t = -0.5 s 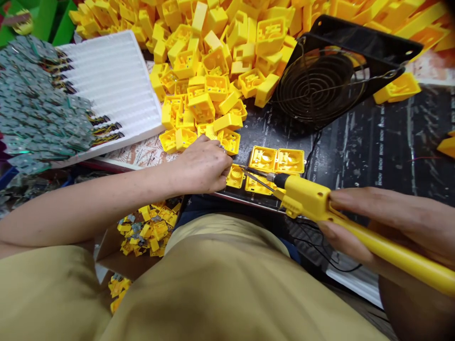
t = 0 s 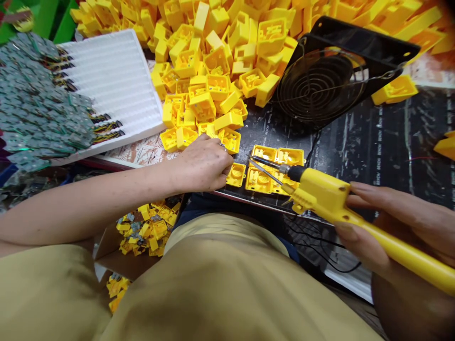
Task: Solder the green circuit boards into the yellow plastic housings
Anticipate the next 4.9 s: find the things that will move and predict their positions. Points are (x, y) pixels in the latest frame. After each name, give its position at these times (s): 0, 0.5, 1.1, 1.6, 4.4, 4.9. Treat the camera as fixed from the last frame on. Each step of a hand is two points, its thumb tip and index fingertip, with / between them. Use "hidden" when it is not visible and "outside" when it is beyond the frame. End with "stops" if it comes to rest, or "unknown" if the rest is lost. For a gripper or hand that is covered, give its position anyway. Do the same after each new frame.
yellow soldering gun: (336, 176) (366, 156) (286, 143) (315, 145) hidden hidden
yellow plastic housing: (187, 137) (187, 137) (187, 141) (210, 172) (234, 172) (234, 172)
left hand: (221, 173)/(218, 177) (230, 181)/(239, 164) (186, 152)/(186, 129) (206, 179)/(212, 151) (182, 168)/(181, 157) (183, 161)/(190, 157)

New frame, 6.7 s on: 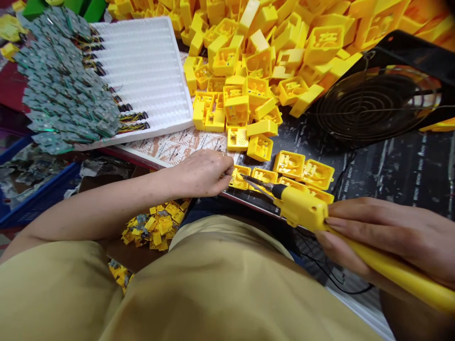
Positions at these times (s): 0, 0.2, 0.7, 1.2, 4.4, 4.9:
yellow soldering gun: (304, 208) (317, 205) (306, 202) (296, 211) hidden (410, 194)
left hand: (224, 176)/(223, 177) (225, 176)/(223, 177) (223, 169)/(225, 170) (219, 175)/(220, 181) (127, 91)/(110, 91) (228, 140)/(236, 119)
right hand: (321, 233)/(326, 229) (323, 224)/(330, 203) (311, 216)/(340, 192) (312, 237)/(314, 232) unknown

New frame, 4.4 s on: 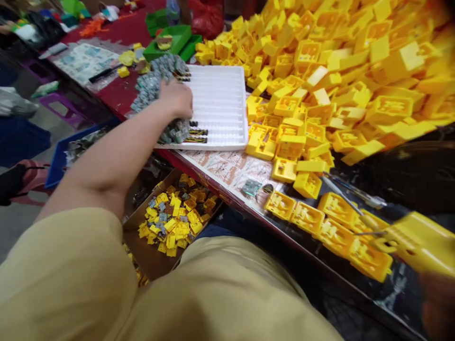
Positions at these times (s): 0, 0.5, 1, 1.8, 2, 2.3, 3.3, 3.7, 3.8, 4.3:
yellow soldering gun: hidden outside outside (422, 274) (405, 270) (393, 264) hidden hidden hidden (433, 291)
left hand: (200, 109)/(186, 106) (287, 166)/(294, 150) (292, 202)/(286, 202) (300, 200)/(292, 202) (296, 199)/(291, 201) (297, 199)/(290, 201) (306, 202)/(299, 203) (303, 208)/(290, 213) (302, 210)/(289, 214) (298, 211)/(288, 215)

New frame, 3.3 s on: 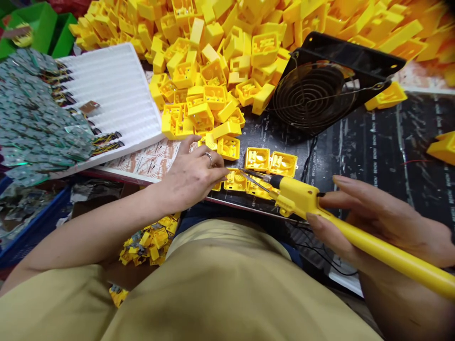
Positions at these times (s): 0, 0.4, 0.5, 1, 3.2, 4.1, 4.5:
yellow soldering gun: hidden hidden hidden (308, 207) (332, 162) (302, 158) (314, 157)
yellow plastic housing: (228, 148) (228, 148) (228, 148) (228, 148) (228, 148) (227, 180) (232, 185)
left hand: (226, 172)/(226, 174) (226, 179)/(222, 186) (226, 180)/(222, 187) (224, 183)/(221, 189) (196, 208)/(207, 182) (220, 187)/(239, 170) (206, 163)/(212, 149)

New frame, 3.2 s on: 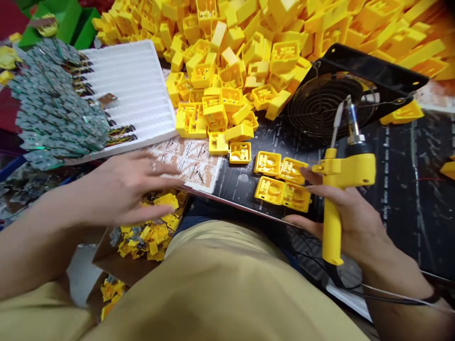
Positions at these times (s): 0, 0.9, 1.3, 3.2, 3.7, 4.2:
yellow soldering gun: (347, 171) (316, 165) (329, 165) hidden (320, 158) (311, 166)
yellow plastic housing: (240, 152) (238, 180) (245, 185) stops
yellow plastic housing: (218, 143) (218, 143) (218, 147) (230, 181) stops
green circuit board with brown back: (107, 99) (107, 99) (107, 99) (151, 93) (256, 185) (252, 188)
left hand: (204, 205)/(218, 181) (229, 186)/(249, 171) (217, 162)/(223, 149) (152, 86)/(159, 84) (232, 196)/(248, 175) (231, 188)/(233, 162)
right hand: (284, 213)/(301, 188) (278, 206)/(288, 182) (278, 205)/(293, 182) unknown

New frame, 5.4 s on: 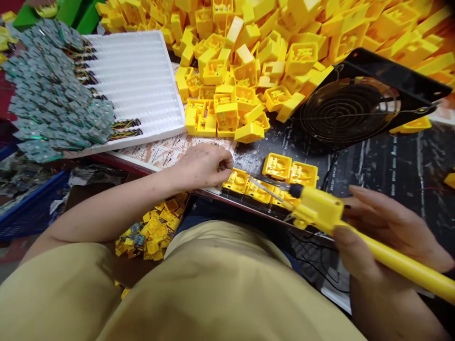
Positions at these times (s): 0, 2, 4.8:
left hand: (224, 171)/(225, 173) (223, 176)/(221, 180) (228, 176)/(225, 182)

